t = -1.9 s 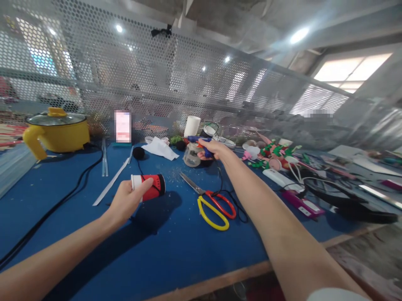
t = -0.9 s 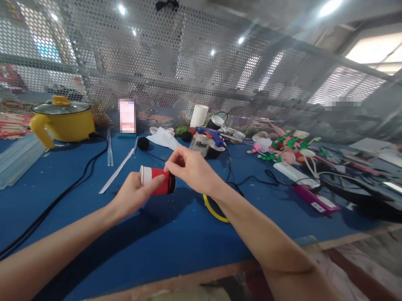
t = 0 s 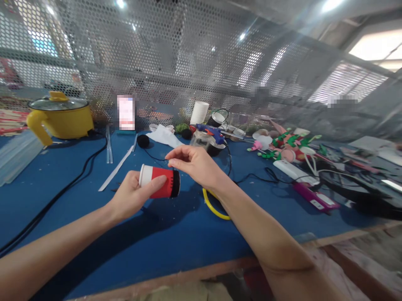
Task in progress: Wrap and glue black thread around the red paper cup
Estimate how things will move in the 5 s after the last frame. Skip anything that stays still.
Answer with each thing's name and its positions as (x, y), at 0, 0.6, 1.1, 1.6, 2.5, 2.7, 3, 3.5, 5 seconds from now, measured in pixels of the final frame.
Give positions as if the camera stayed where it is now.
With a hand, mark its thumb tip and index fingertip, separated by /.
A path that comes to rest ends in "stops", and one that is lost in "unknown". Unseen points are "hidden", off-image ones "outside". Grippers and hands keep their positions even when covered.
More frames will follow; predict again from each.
red paper cup: (160, 182) (159, 182) (155, 180) (153, 181) (154, 177) (157, 178) (155, 180) (158, 186) (165, 195)
left hand: (167, 179)/(161, 190) (166, 181)/(161, 191) (160, 166)/(159, 174) (160, 166)/(157, 176) (158, 163)/(161, 173) (165, 174)/(167, 178) (162, 166)/(164, 176) (169, 177)/(168, 185) (174, 192)/(164, 202)
right hand: (169, 162)/(167, 159) (170, 165)/(165, 162) (174, 157)/(171, 161) (164, 184)/(174, 186) (165, 190)/(175, 185) (174, 170)/(176, 179) (171, 175)/(176, 181) (174, 176)/(156, 173) (171, 121)/(175, 132)

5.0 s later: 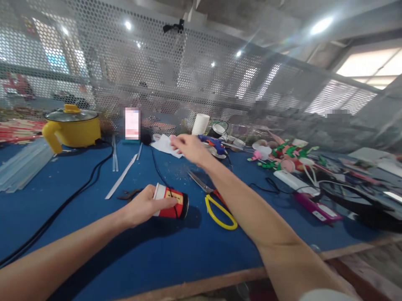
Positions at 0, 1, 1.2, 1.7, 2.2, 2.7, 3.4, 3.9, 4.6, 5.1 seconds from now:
red paper cup: (171, 202) (163, 187) (160, 182) (155, 178) stops
blue hot glue gun: (213, 143) (219, 139) (211, 159) (196, 176) (195, 177) (196, 176) (195, 179) stops
left hand: (180, 200)/(171, 210) (171, 185)/(165, 193) (168, 181)/(161, 189) (164, 176)/(164, 179) (164, 175)/(162, 182) (165, 177)/(162, 182) (164, 170)/(165, 172) (164, 169)/(165, 171) (161, 169)/(162, 170) (160, 169)/(161, 170)
right hand: (177, 133)/(180, 142) (213, 149)/(212, 151) (203, 169)/(200, 169) (188, 187)/(192, 196) (188, 188)/(192, 196) (188, 188)/(193, 197) (188, 192)/(188, 197) stops

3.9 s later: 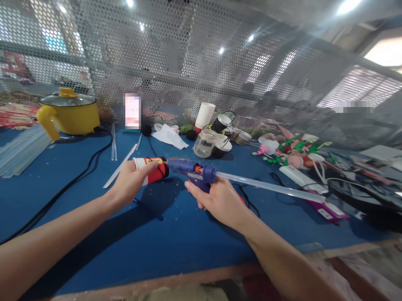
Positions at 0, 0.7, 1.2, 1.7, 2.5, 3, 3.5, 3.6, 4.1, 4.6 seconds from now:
left hand: (163, 160)/(164, 162) (159, 159)/(161, 160) (158, 159)/(159, 161) (156, 158)/(157, 162) (155, 156)/(155, 160) (160, 161)/(162, 164) (163, 167)/(163, 168) (163, 169)/(163, 169) (166, 175)/(166, 169) (163, 166)/(162, 169)
right hand: (187, 183)/(187, 187) (186, 186)/(187, 189) (187, 186)/(188, 189) (187, 188)/(189, 193) (187, 189)/(189, 193) (189, 186)/(189, 187) (189, 184)/(189, 189) (189, 183)/(191, 190) (190, 183)/(195, 194) (190, 183)/(194, 194)

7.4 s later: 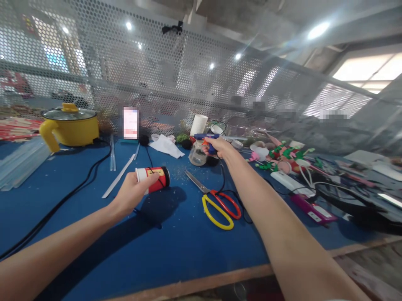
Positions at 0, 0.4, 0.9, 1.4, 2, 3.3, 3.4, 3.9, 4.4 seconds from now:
red paper cup: (153, 179) (155, 179) (157, 183) (159, 187) (162, 192) (162, 190) (162, 190) (162, 191) (157, 185)
left hand: (161, 174)/(161, 179) (165, 181)/(162, 188) (169, 192)/(161, 201) (165, 178)/(167, 182) (169, 184)/(167, 191) (168, 188)/(166, 194) (168, 188)/(166, 194) (168, 184)/(168, 189) (159, 172)/(163, 175)
right hand: (202, 139)/(202, 141) (193, 143)/(196, 148) (161, 178)/(166, 181) (174, 162)/(171, 158) (173, 165)/(170, 162) (170, 171)/(167, 169) (170, 171)/(167, 170) (171, 173)/(167, 171) (177, 161)/(174, 168)

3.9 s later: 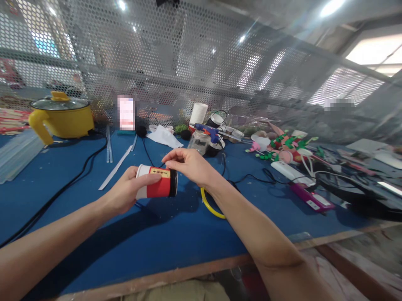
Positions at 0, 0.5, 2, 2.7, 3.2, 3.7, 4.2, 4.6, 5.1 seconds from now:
red paper cup: (157, 182) (152, 177) (153, 178) (158, 175) (157, 179) (157, 182) (155, 179) (154, 179) (151, 172)
blue hot glue gun: (210, 132) (210, 132) (210, 132) (210, 132) (210, 132) (210, 132) (208, 131) (211, 123) (196, 154)
left hand: (163, 175)/(164, 181) (154, 163)/(159, 166) (159, 165)/(162, 173) (167, 181)/(167, 183) (164, 171)/(165, 179) (167, 176)/(159, 186) (164, 174)/(154, 184) (163, 172)/(157, 182) (160, 171)/(146, 181)
right hand: (167, 164)/(163, 162) (173, 152)/(171, 159) (169, 181)/(175, 185) (174, 172)/(169, 164) (170, 180)/(166, 166) (186, 156)/(184, 159) (208, 128)/(209, 135) (210, 127)/(209, 129) (192, 167)/(190, 168)

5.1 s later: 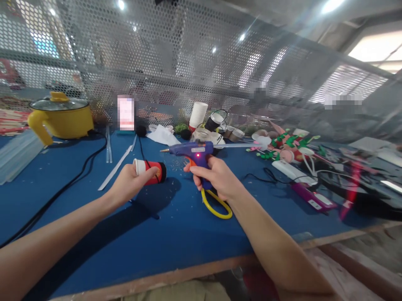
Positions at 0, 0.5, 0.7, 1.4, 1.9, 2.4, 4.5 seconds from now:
blue hot glue gun: (195, 154) (189, 167) (188, 168) (188, 169) (188, 172) (186, 174) (188, 170)
left hand: (160, 171)/(145, 182) (158, 169)/(145, 180) (157, 169)/(144, 180) (157, 168)/(143, 180) (155, 164)/(147, 175) (155, 162)/(154, 169) (159, 170)/(143, 182)
right hand: (191, 167)/(189, 169) (181, 181)/(186, 187) (182, 180)/(189, 189) (182, 181)/(192, 193) (183, 183)/(189, 194) (182, 185)/(183, 190) (184, 180)/(185, 186)

